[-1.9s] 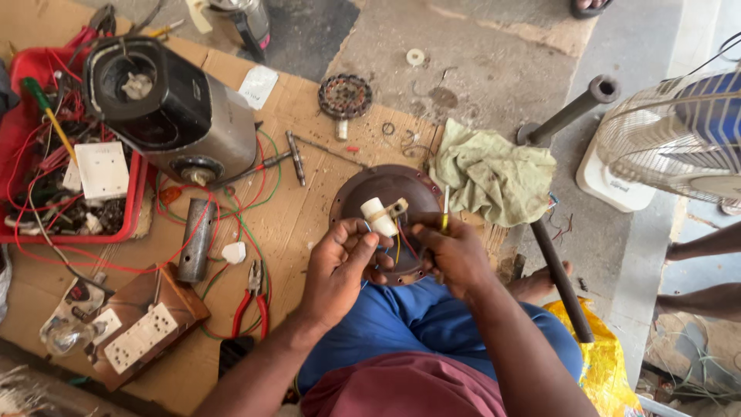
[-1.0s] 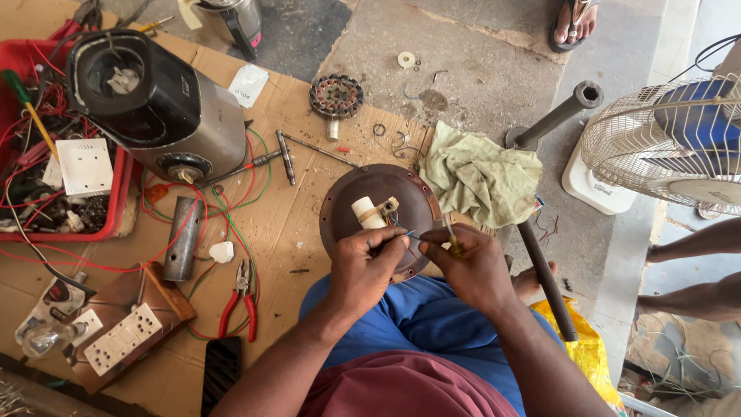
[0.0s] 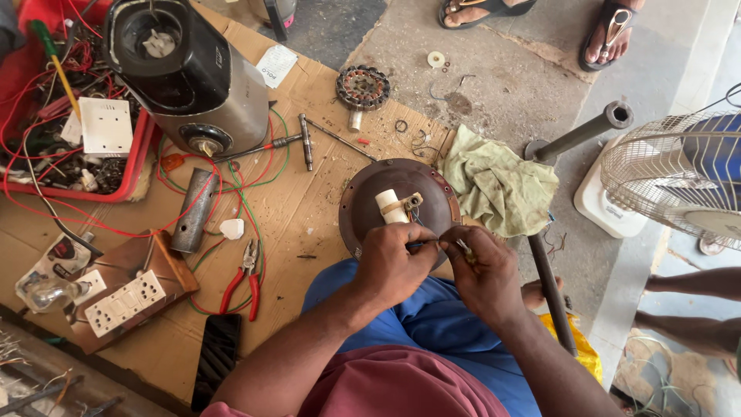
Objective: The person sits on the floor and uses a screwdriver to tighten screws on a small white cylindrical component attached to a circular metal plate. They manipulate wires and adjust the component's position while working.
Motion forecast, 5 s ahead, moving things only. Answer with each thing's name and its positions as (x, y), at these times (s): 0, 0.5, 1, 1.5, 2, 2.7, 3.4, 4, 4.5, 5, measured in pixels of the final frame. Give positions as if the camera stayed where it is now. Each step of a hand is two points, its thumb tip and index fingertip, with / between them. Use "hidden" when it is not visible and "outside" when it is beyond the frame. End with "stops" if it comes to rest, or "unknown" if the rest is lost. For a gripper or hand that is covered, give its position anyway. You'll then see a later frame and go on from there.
yellow-handled screwdriver: (464, 248) (464, 250) (498, 234) (462, 262) (480, 247) (470, 237) (464, 268) (480, 254) (472, 248) (469, 256)
left hand: (438, 242)/(438, 240) (434, 242)/(430, 234) (431, 242)/(414, 239) (431, 244)/(416, 239) (430, 237)/(420, 231) (423, 240)/(436, 236) stops
right hand: (445, 245)/(449, 240) (443, 246)/(461, 238) (465, 239)/(462, 232) (443, 254)/(445, 246) (451, 246)/(449, 238) (442, 243)/(441, 248) (440, 259)/(437, 243) (451, 244)/(445, 238) (445, 245)/(440, 247) (438, 247)/(440, 240)

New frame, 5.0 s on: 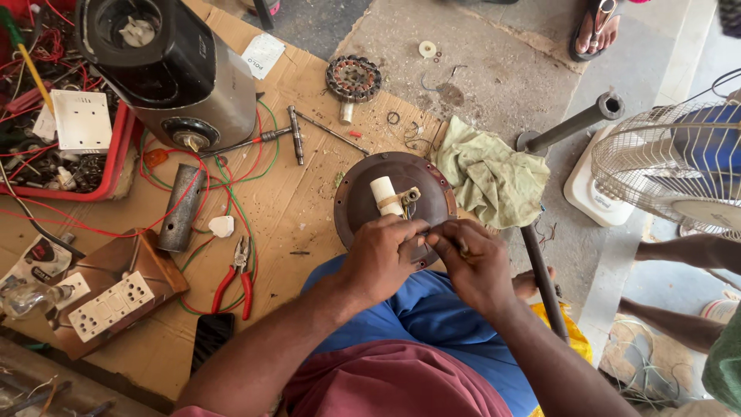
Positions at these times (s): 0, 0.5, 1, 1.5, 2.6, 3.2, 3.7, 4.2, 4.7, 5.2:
yellow-handled screwdriver: (463, 247) (442, 241) (446, 236) (457, 233) (424, 197) (459, 222) (451, 221) (454, 221) stops
white cylindrical capacitor with wires: (387, 197) (381, 192) (380, 190) (377, 186) (395, 175) (390, 182) stops
left hand: (417, 237)/(426, 224) (399, 238)/(409, 224) (406, 244)/(415, 226) (406, 233)/(414, 227) (406, 240)/(407, 227) (417, 230)/(415, 217) (416, 233)/(415, 216) (411, 221)/(411, 210) (415, 214)/(412, 207) (412, 215)/(410, 206)
right hand: (432, 238)/(434, 231) (414, 233)/(417, 239) (422, 233)/(418, 246) (426, 224)/(427, 241) (403, 199)/(409, 198) (437, 231)/(436, 219) (434, 226)/(436, 221) (430, 220)/(431, 214) (439, 210)/(427, 212) (436, 212)/(425, 219)

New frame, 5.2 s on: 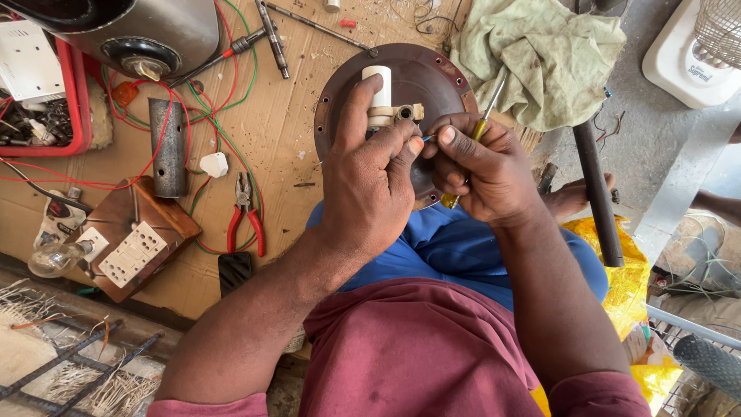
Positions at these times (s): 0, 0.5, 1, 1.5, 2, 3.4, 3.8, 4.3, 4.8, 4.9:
yellow-handled screwdriver: (478, 133) (480, 143) (525, 154) (463, 175) (456, 169) (451, 172) stops
white cylindrical capacitor with wires: (377, 97) (378, 97) (391, 89) (418, 82) (414, 85) (397, 91) stops
left hand: (415, 141)/(413, 128) (427, 149)/(418, 131) (411, 144)/(409, 128) (408, 149)/(403, 139) (404, 148)/(400, 148) (399, 144)/(390, 146) stops
right hand: (451, 131)/(437, 141) (446, 134)/(437, 138) (509, 150)/(511, 125) (475, 198)/(479, 176) (470, 190)/(472, 169) (464, 182)/(455, 183) (475, 178)/(458, 194) (459, 180)/(457, 180) (463, 183)/(458, 182) (474, 178)/(461, 185)

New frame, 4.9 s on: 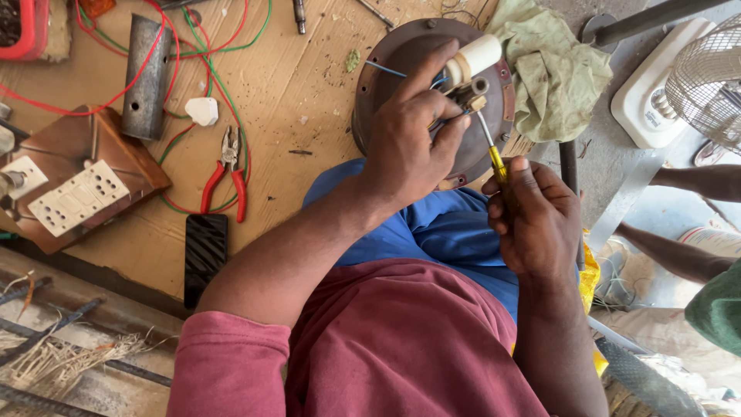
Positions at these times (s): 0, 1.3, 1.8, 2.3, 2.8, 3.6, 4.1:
yellow-handled screwdriver: (496, 159) (485, 157) (494, 156) (492, 142) (488, 152) (483, 149) (497, 139)
white cylindrical capacitor with wires: (472, 60) (469, 57) (471, 55) (472, 49) (473, 51) (470, 51) (471, 44)
left hand: (467, 118)/(452, 123) (468, 115)/(454, 106) (468, 113)/(453, 106) (470, 110)/(455, 102) (469, 106)/(458, 97) (466, 107)/(456, 97) (466, 100)/(457, 91)
right hand: (520, 165)/(501, 171) (500, 157)/(476, 172) (495, 171)/(499, 151) (504, 155)/(487, 171) (507, 149)/(480, 164) (502, 152)/(484, 153) (496, 156)/(505, 142)

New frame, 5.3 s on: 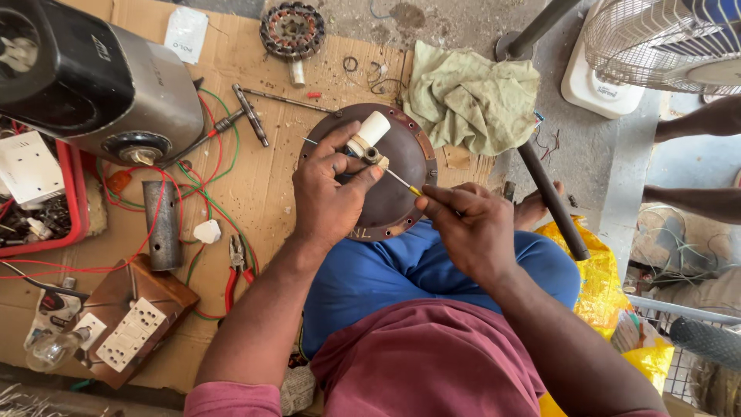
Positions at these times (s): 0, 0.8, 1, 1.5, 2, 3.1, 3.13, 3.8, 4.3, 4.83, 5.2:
yellow-handled screwdriver: (417, 192) (432, 220) (407, 206) (412, 196) (417, 187) (432, 224) stops
white cylindrical capacitor with wires: (369, 133) (370, 141) (379, 145) (381, 148) (375, 151) (346, 162) stops
left hand: (378, 169)/(369, 167) (337, 173)/(333, 155) (344, 187)/(339, 163) (340, 197)/(331, 187) (357, 231)/(362, 220) (388, 222)/(389, 201) (388, 222)/(389, 200) (387, 217)/(389, 209) (389, 217)/(392, 212) (390, 214)/(394, 202) (389, 215)/(396, 209)
right hand: (421, 203)/(425, 188) (405, 233)/(411, 214) (381, 213)/(376, 202) (371, 185)/(367, 185) (394, 194)/(391, 198) (403, 228)/(400, 230) (403, 228)/(400, 230) (400, 228)/(396, 226) (406, 229)/(399, 228) (404, 221)/(400, 214) (405, 223)/(399, 217)

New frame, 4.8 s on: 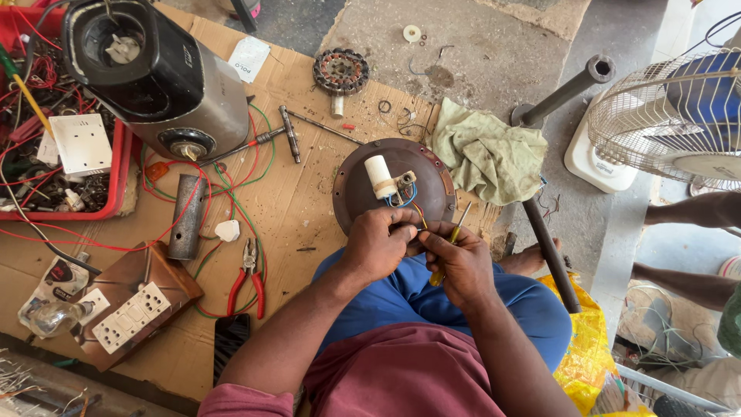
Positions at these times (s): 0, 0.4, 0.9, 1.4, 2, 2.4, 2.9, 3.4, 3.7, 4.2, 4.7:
yellow-handled screwdriver: (452, 240) (448, 242) (446, 242) (442, 249) (444, 245) (457, 260) (443, 245) (445, 247) (443, 257) (459, 248) (449, 251)
right hand: (424, 235)/(420, 229) (424, 238)/(419, 233) (423, 239)/(420, 232) (430, 229)/(423, 235) (423, 236)/(426, 232) (438, 235)/(433, 238) (425, 235)/(424, 234) (419, 242)/(427, 228) (427, 228)/(423, 236) (427, 234)/(429, 226) (434, 226)/(431, 229)

